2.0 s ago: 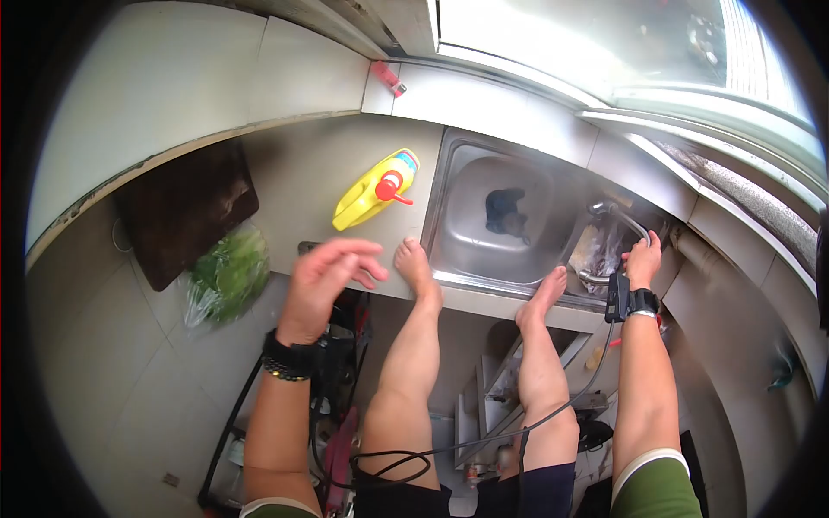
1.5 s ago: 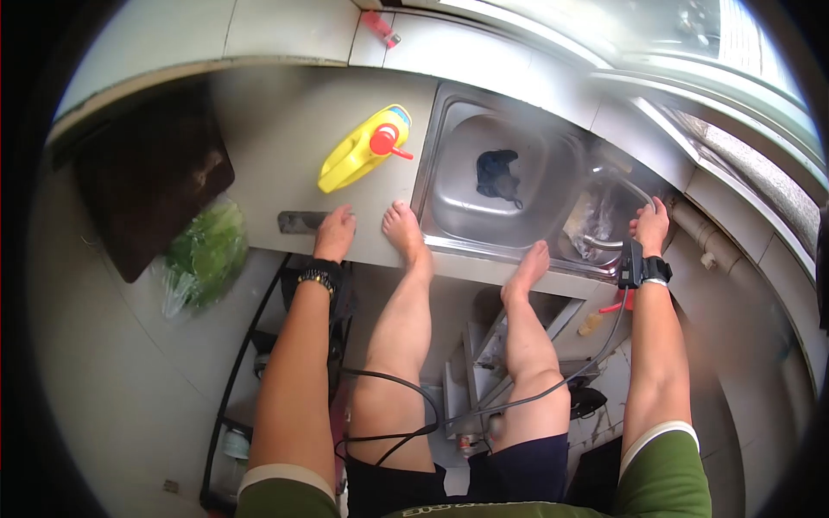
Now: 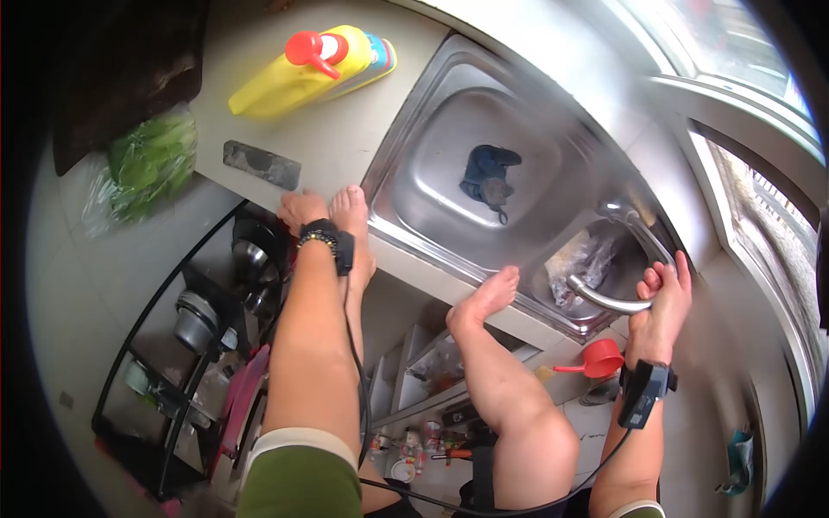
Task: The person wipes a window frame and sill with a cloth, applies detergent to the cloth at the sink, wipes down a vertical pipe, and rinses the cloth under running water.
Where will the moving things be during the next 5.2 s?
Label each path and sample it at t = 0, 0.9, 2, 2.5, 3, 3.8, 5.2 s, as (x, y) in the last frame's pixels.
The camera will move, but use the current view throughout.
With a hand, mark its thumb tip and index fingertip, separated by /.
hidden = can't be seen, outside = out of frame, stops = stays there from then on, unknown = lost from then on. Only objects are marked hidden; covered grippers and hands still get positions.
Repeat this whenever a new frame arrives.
curved metal faucet: (658, 253) (652, 242) (665, 250) (676, 261) (677, 266) (675, 268) (665, 283)
left hand: (308, 189)/(291, 197) (257, 190)/(265, 206) (258, 193)/(264, 204) (268, 195)/(262, 199) (256, 193)/(262, 200) stops
right hand: (669, 265)/(678, 254) (669, 265)/(678, 254) (672, 274)/(680, 265) (680, 275)/(688, 268) (680, 276)/(686, 265) (678, 274)/(687, 262) (674, 275)/(682, 258)

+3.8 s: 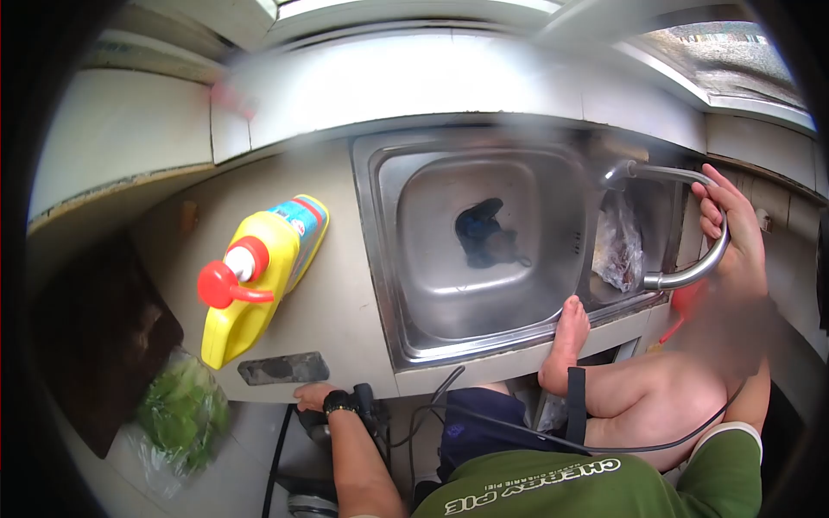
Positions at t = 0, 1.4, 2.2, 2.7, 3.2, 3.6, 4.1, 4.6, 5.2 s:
curved metal faucet: (703, 181) (698, 170) (695, 150) (692, 139) (698, 117) (689, 126) (669, 138) hidden hidden
left hand: (295, 391)/(305, 394) (297, 392)/(305, 397) (295, 388)/(300, 393) (296, 393)/(302, 397) (295, 392)/(303, 395) (292, 392)/(301, 395) (273, 366)/(277, 377) unknown
right hand: (712, 184)/(706, 164) (708, 187)/(700, 165) (579, 357)/(606, 333) (709, 191)/(716, 173) (705, 141)/(697, 125) (706, 154)/(688, 145) (725, 184)/(704, 164) unknown

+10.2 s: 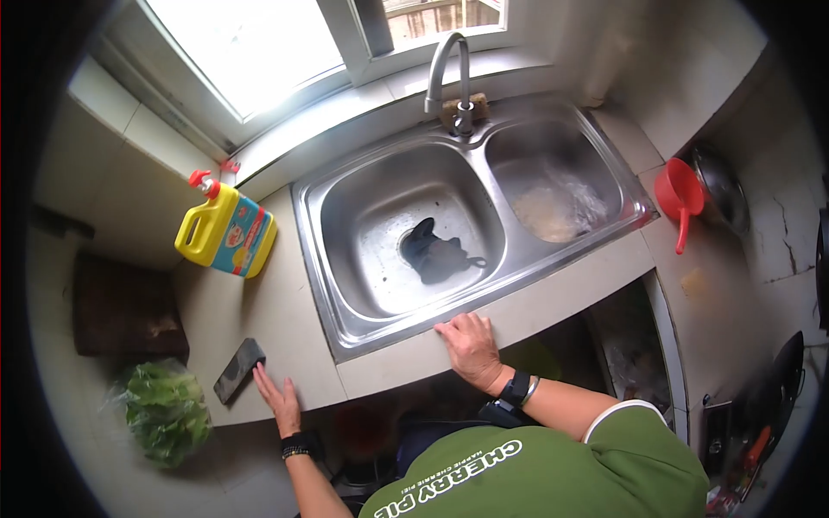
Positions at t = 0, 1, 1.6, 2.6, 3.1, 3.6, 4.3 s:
curved metal faucet: (455, 38) (455, 38) (455, 38) (455, 38) (455, 38) (466, 52) (457, 45)
left hand: (286, 381)/(261, 364) (291, 380)/(265, 366) (292, 377)/(264, 365) (292, 377)/(267, 364) (248, 340)/(257, 317) (408, 158)/(425, 160) (428, 188)/(445, 191)
right hand: (449, 336)/(442, 329) (449, 339)/(440, 332) (442, 338)/(435, 332) (444, 339)/(437, 333) (492, 175)/(483, 133) (452, 148)/(447, 114) (433, 191)/(431, 199)

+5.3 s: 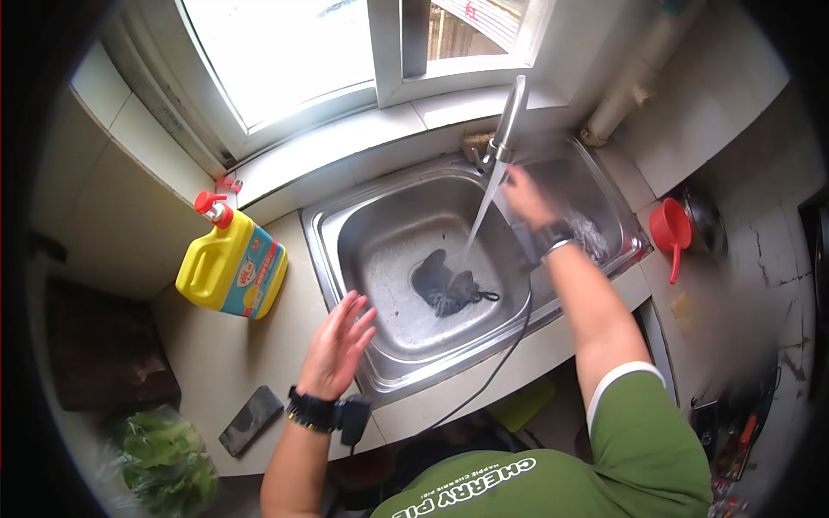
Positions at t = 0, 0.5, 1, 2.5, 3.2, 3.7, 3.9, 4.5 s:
dark blue cloth: (446, 285) (446, 285) (446, 285) (431, 268) (330, 385) (308, 241) (313, 223) (298, 209)
left hand: (340, 306)/(355, 296) (304, 340)/(320, 327) (306, 345)/(322, 333) (272, 409)/(283, 392) (259, 448)/(264, 429) (256, 451)/(262, 436) (260, 451)/(267, 436) (261, 442)/(270, 427)
right hand: (500, 186)/(502, 168) (506, 143)/(488, 122) (485, 158)/(463, 139) (461, 247)/(447, 240) (332, 422)/(303, 411) (313, 257)/(309, 235) (327, 230)/(317, 216) (311, 219)/(300, 200)

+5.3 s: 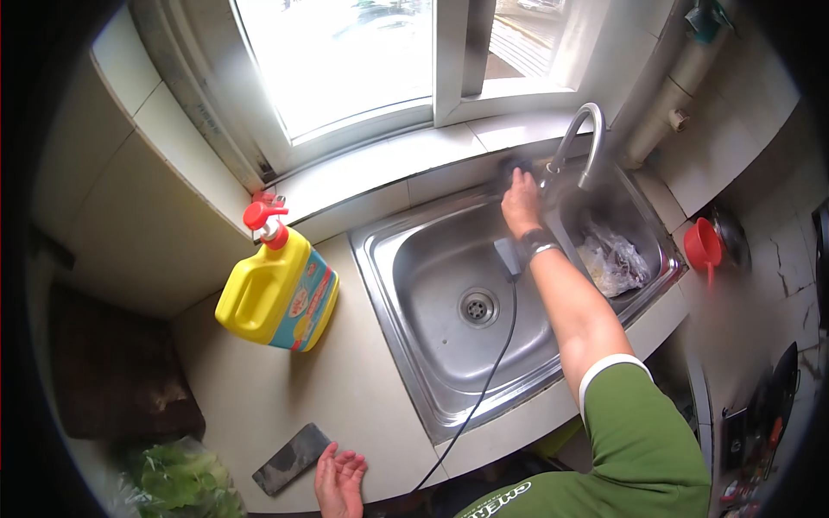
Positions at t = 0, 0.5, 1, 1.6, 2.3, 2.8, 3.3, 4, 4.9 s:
dark blue cloth: (516, 172) (484, 212) (487, 189) (488, 221) (549, 246) (584, 316) (600, 332) (627, 302) (572, 372)
right hand: (512, 189)/(512, 172) (502, 215)/(490, 211) (494, 196)/(496, 180) (498, 198)/(504, 175) (569, 225)/(554, 213) (616, 335)/(611, 320) (646, 337)/(638, 324) (680, 300)/(672, 287) (554, 434)/(557, 417)

